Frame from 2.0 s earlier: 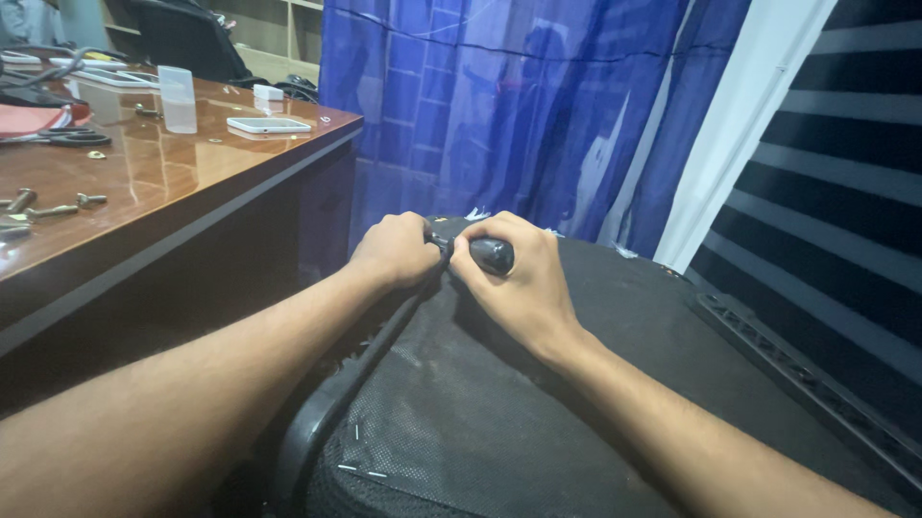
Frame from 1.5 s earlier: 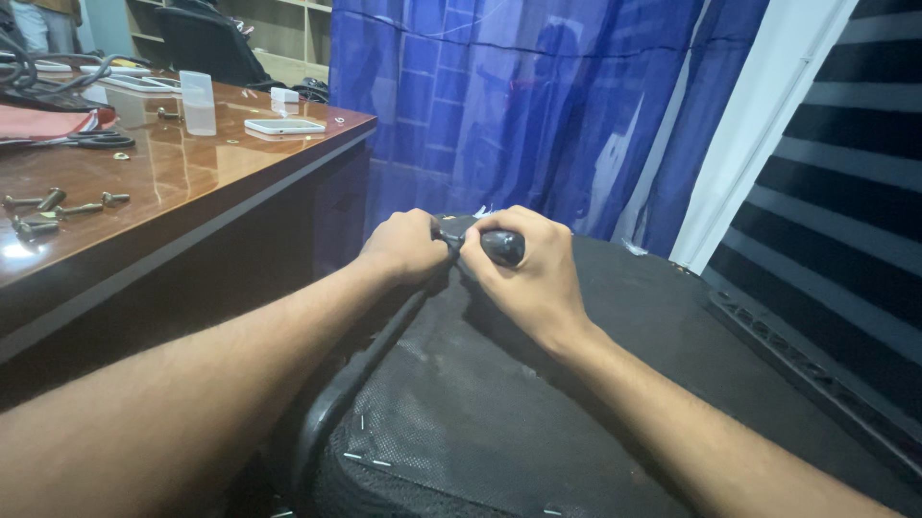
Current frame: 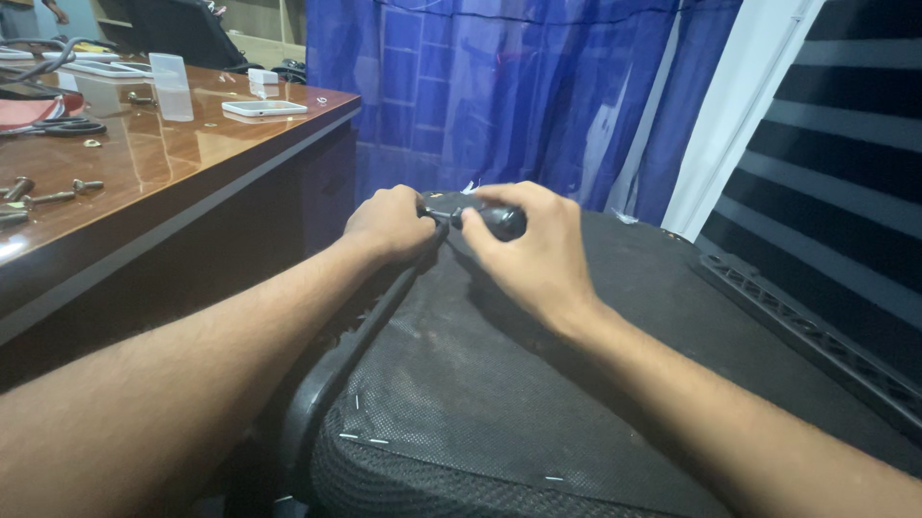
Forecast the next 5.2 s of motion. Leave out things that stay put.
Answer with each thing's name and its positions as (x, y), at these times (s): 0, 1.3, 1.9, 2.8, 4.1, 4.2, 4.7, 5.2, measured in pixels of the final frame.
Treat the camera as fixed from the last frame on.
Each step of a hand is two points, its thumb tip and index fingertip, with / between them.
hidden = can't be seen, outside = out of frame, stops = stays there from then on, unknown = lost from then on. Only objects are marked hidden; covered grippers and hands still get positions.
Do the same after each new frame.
black-handled screwdriver: (483, 220) (471, 228) (457, 237) (518, 220) (514, 228) stops
right hand: (473, 211)/(474, 192) (460, 228)/(467, 223) (453, 242)/(471, 255) (538, 213)/(528, 248) (534, 227)/(524, 253) stops

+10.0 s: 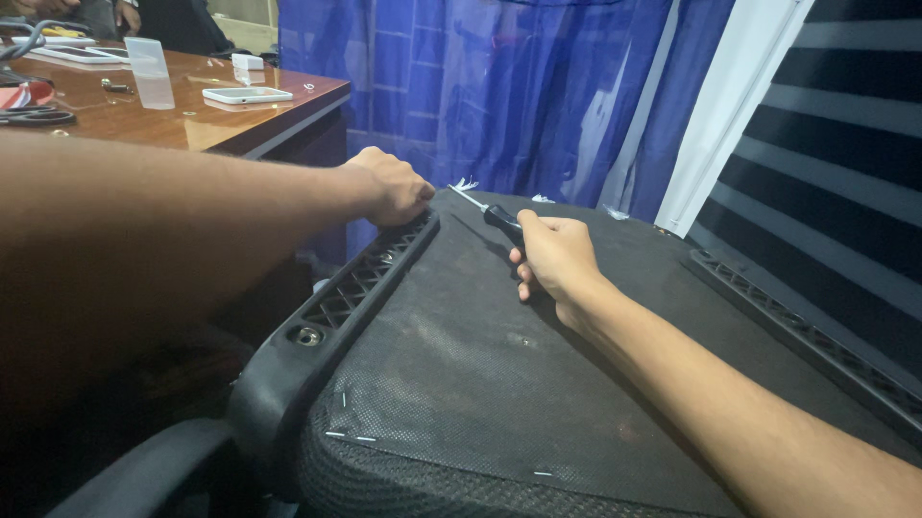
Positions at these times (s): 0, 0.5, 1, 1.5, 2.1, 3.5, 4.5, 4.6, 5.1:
left hand: (422, 203)/(419, 205) (418, 206)/(410, 200) (415, 213)/(412, 199) (405, 208)/(410, 204) (408, 201)/(414, 200) (420, 208)/(416, 200) (421, 208)/(422, 204) (416, 202)/(420, 199) (404, 149)/(415, 161)

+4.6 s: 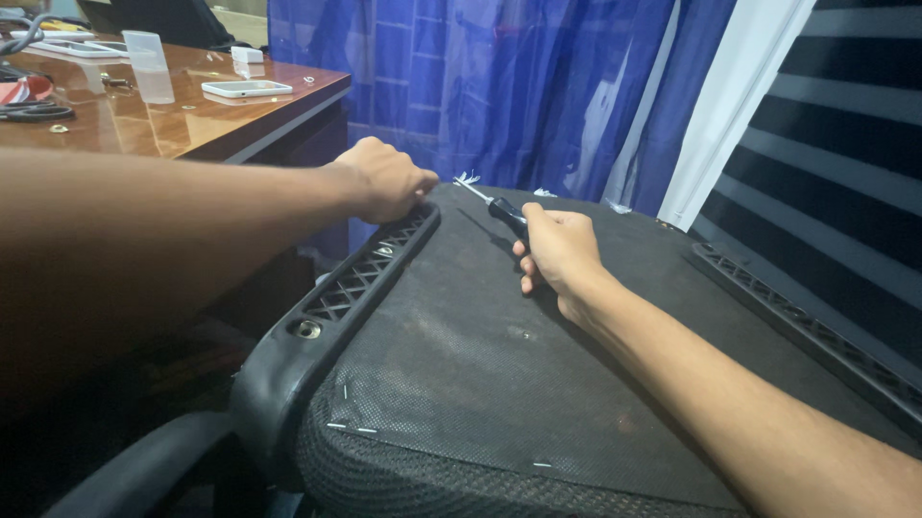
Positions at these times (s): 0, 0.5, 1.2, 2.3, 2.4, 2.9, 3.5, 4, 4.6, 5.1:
black-handled screwdriver: (509, 214) (521, 208) (520, 212) (517, 202) (538, 205) (512, 217) stops
brass-colored bolt: (385, 249) hidden hidden hidden hidden hidden (184, 102) (204, 153) (199, 157) hidden
left hand: (417, 194)/(422, 191) (405, 140)/(416, 153) (388, 138)/(397, 161) (390, 238)/(371, 229) (405, 250)/(389, 243) (370, 216)/(382, 214) (165, 103)/(183, 93) (186, 168)/(192, 144) (176, 149)/(178, 162) (327, 129)/(311, 124)
right hand: (529, 212)/(519, 239) (532, 203)/(523, 228) (529, 208)/(521, 232) (513, 221)/(510, 230) (506, 231)/(510, 232) (490, 227)/(500, 244) stops

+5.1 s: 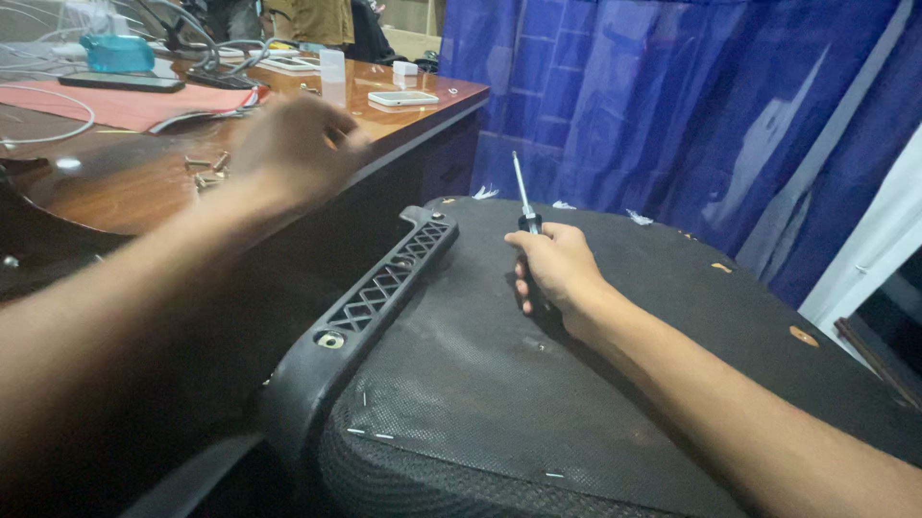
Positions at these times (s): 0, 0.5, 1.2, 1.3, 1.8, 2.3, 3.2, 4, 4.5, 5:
black-handled screwdriver: (530, 226) (533, 219) (550, 227) (564, 223) (610, 237) (603, 211) (584, 221) (576, 227) (579, 235) (576, 239)
left hand: (362, 143)/(351, 139) (443, 265)/(417, 237) (446, 265)/(422, 251) (450, 266)/(423, 249) (445, 267)/(432, 253) (450, 267)/(430, 247) (459, 251)/(465, 213) (461, 249)/(489, 232) (470, 254)/(484, 233) (475, 255)/(487, 235)
right hand: (510, 237)/(518, 252) (523, 230)/(523, 248) (547, 243)/(565, 232) (561, 237)/(574, 230) (619, 236)/(630, 239) (629, 185)/(671, 174) (603, 200)/(639, 194) (624, 207)/(625, 206) (631, 224)/(625, 216) (636, 226)/(627, 216)

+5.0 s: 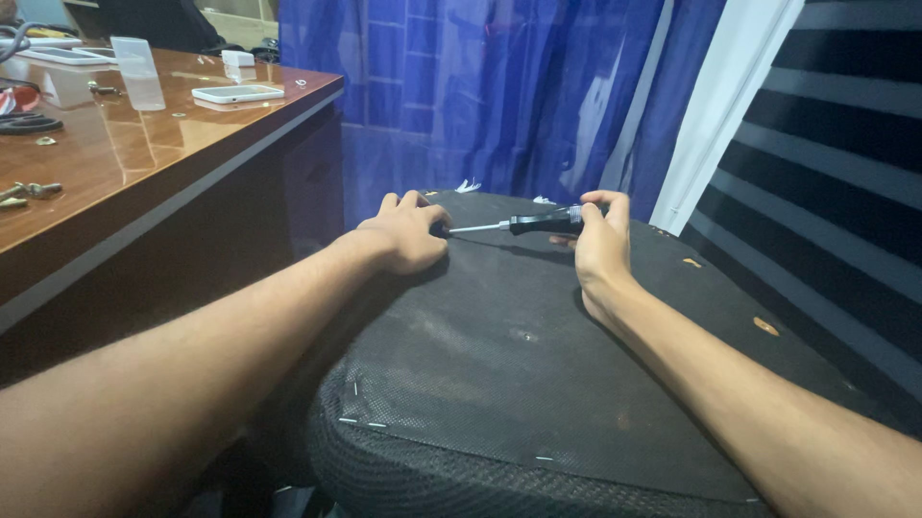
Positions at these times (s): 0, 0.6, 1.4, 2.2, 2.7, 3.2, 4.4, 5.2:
right hand: (592, 207)/(582, 199) (586, 206)/(584, 204) (596, 213)/(570, 207) (590, 208)/(568, 205) (595, 203)/(570, 209) (586, 214)/(568, 208) (590, 206)/(567, 218) (585, 198)/(568, 223)

